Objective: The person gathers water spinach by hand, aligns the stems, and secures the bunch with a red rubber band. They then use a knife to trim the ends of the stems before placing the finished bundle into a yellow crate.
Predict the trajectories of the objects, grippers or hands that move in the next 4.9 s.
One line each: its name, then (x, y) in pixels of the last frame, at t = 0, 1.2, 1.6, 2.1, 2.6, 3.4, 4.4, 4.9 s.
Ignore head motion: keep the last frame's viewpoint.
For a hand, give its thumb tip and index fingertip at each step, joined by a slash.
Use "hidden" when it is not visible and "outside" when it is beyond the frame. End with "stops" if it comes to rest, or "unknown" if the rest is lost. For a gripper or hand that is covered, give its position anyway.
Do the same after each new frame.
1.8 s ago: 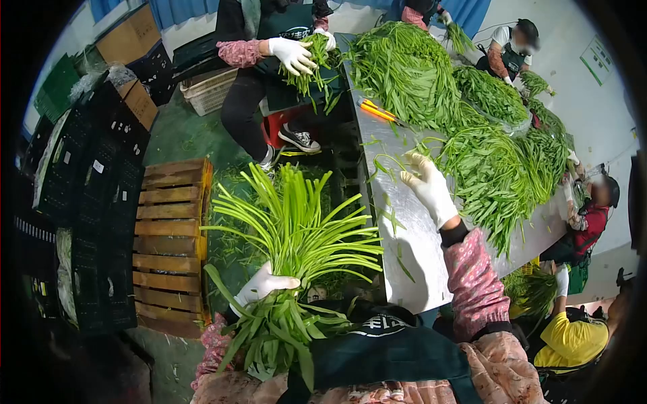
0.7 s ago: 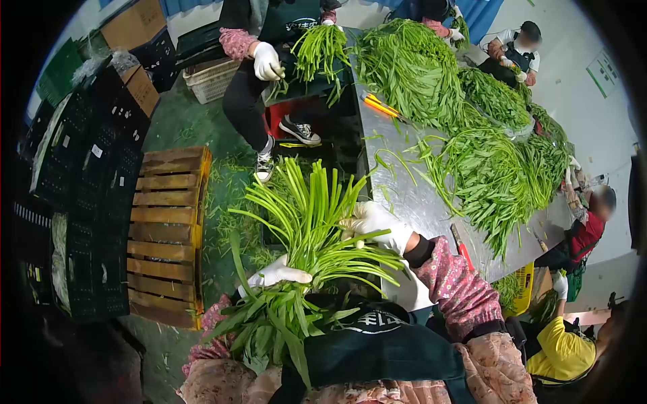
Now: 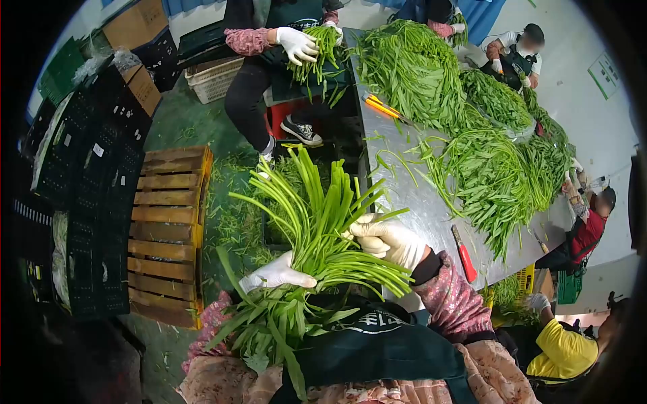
bunch of water spinach: (308, 265) (304, 270) (301, 268) (310, 257) (320, 253) (320, 260) (269, 214) (286, 239)
left hand: (316, 285)/(323, 254) (309, 291)/(319, 264) (311, 286)/(316, 262) (322, 277)/(321, 246) (324, 276)/(319, 240) (320, 279)/(312, 243) (254, 219)/(277, 196) (271, 239)/(276, 226)
right hand: (353, 224)/(345, 234) (339, 254)/(334, 248) (376, 192)/(372, 199) (342, 236)/(349, 227) (330, 222)/(340, 216) (341, 238)/(342, 234) (414, 159)/(423, 142) (328, 179)/(329, 171)

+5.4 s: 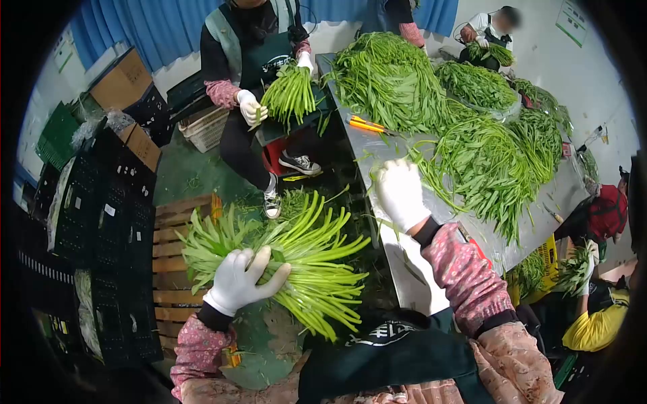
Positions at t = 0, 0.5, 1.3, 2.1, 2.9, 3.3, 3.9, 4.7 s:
bunch of water spinach: (281, 263) (280, 265) (285, 267) (290, 255) (283, 251) (293, 253) (291, 257) (289, 251)
left hand: (264, 268)/(291, 266) (262, 273)/(295, 274) (273, 274)/(301, 267) (266, 251)/(288, 224) (255, 257)/(274, 231) (264, 255)/(285, 234) (266, 253)/(286, 238) (258, 258)/(275, 235)
right hand: (383, 181)/(383, 176) (351, 190)/(367, 189) (332, 208)/(348, 213) (344, 263)/(326, 242) (456, 157)/(444, 161) (341, 241)/(341, 236) (325, 259)/(337, 262) (375, 235)/(373, 232)

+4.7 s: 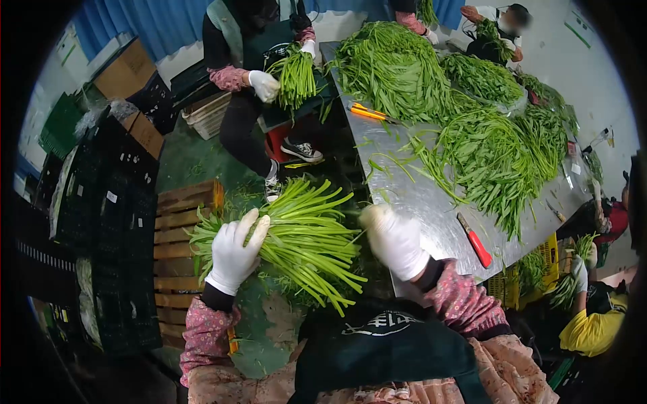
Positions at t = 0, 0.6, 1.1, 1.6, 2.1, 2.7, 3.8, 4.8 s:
bunch of water spinach: (281, 234) (283, 238) (279, 233) (279, 230) (279, 234) (285, 232) (287, 235) (291, 250)
left hand: (251, 241)/(267, 218) (261, 233)/(284, 217) (250, 235)/(268, 208) (253, 237)/(266, 209) (255, 232)/(274, 210) (263, 228)/(287, 200) (257, 233)/(281, 205) (261, 250)/(274, 230)
right hand: (369, 220)/(367, 216) (320, 240)/(326, 247) (336, 254)/(333, 250) (320, 265)/(315, 239) (332, 267)/(347, 279) (312, 252)/(317, 241) (334, 258)/(331, 246) (342, 201)/(331, 172)

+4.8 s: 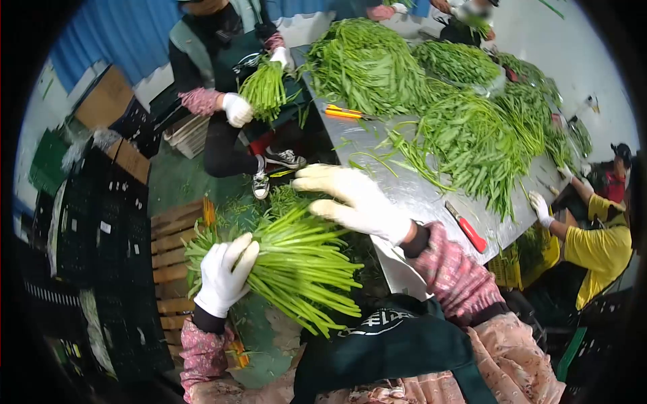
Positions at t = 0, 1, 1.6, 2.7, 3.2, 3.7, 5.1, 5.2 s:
bunch of water spinach: (275, 263) (278, 289) (364, 203) (421, 245) (433, 228) (355, 152) (419, 252) (421, 249)
left hand: (246, 266)/(255, 246) (262, 287)/(292, 306) (290, 212)/(263, 168) (420, 286)/(419, 273) (366, 268)/(375, 261) (209, 259)/(215, 259) (438, 298)/(432, 280) (436, 286)/(429, 271)
right hand: (315, 210)/(302, 182) (371, 289)/(299, 300) (399, 264)/(338, 216) (427, 283)/(420, 269) (459, 257)/(449, 252) (365, 174)/(365, 175) (453, 292)/(416, 287) (451, 289)/(419, 280)

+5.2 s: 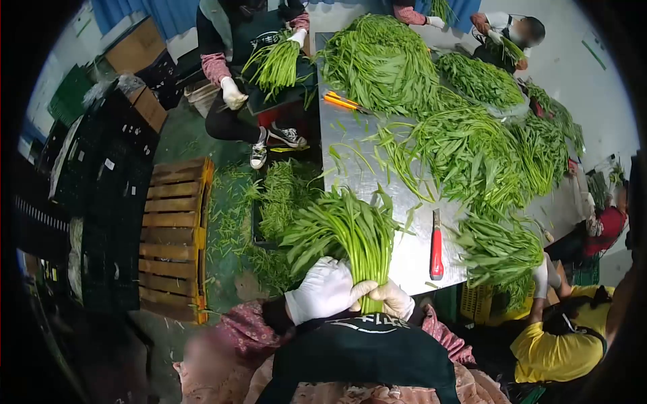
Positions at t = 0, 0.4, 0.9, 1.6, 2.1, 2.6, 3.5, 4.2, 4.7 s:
bunch of water spinach: (359, 245) (382, 225) (394, 225) (473, 213) (493, 232) (505, 247) (590, 203) (530, 157) (533, 159)
left hand: (365, 289)/(365, 271) (358, 255)/(347, 244) (332, 177)/(339, 172) (375, 235)/(380, 227) (423, 238)/(427, 241) (329, 195)/(325, 168) (472, 260)/(474, 253) (427, 273)/(436, 266) (459, 257)/(462, 249)
right hand: (374, 295)/(349, 276) (398, 285)/(377, 263) (416, 282)/(390, 255) (511, 273)/(494, 229) (521, 295)/(507, 252) (524, 293)/(512, 257) (592, 199)/(590, 192) (531, 170)/(535, 162) (545, 158)/(553, 150)

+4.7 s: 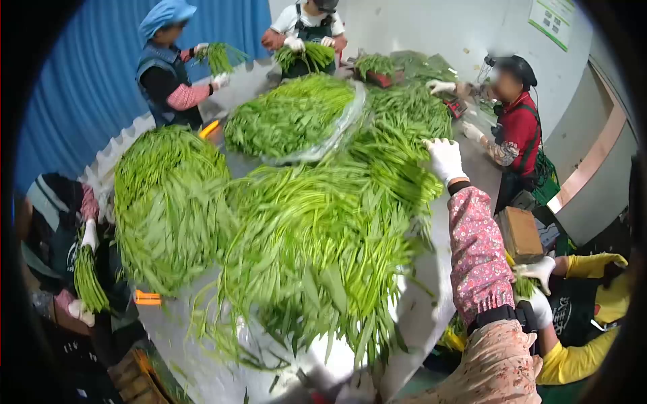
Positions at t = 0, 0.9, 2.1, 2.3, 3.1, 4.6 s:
handful of water spinach: hidden (303, 242) (303, 242) (303, 242) (296, 222) (301, 218)
left hand: (365, 385)/(362, 377) (368, 350)/(373, 330) (305, 252)/(295, 225) (294, 245)/(267, 211) (301, 189)/(296, 185) (300, 191)/(294, 182)
right hand: (418, 164)/(424, 140) (396, 349)/(397, 340) (357, 304)/(351, 294) (327, 245)/(319, 241) (286, 218)/(298, 221) (296, 219)/(294, 218)

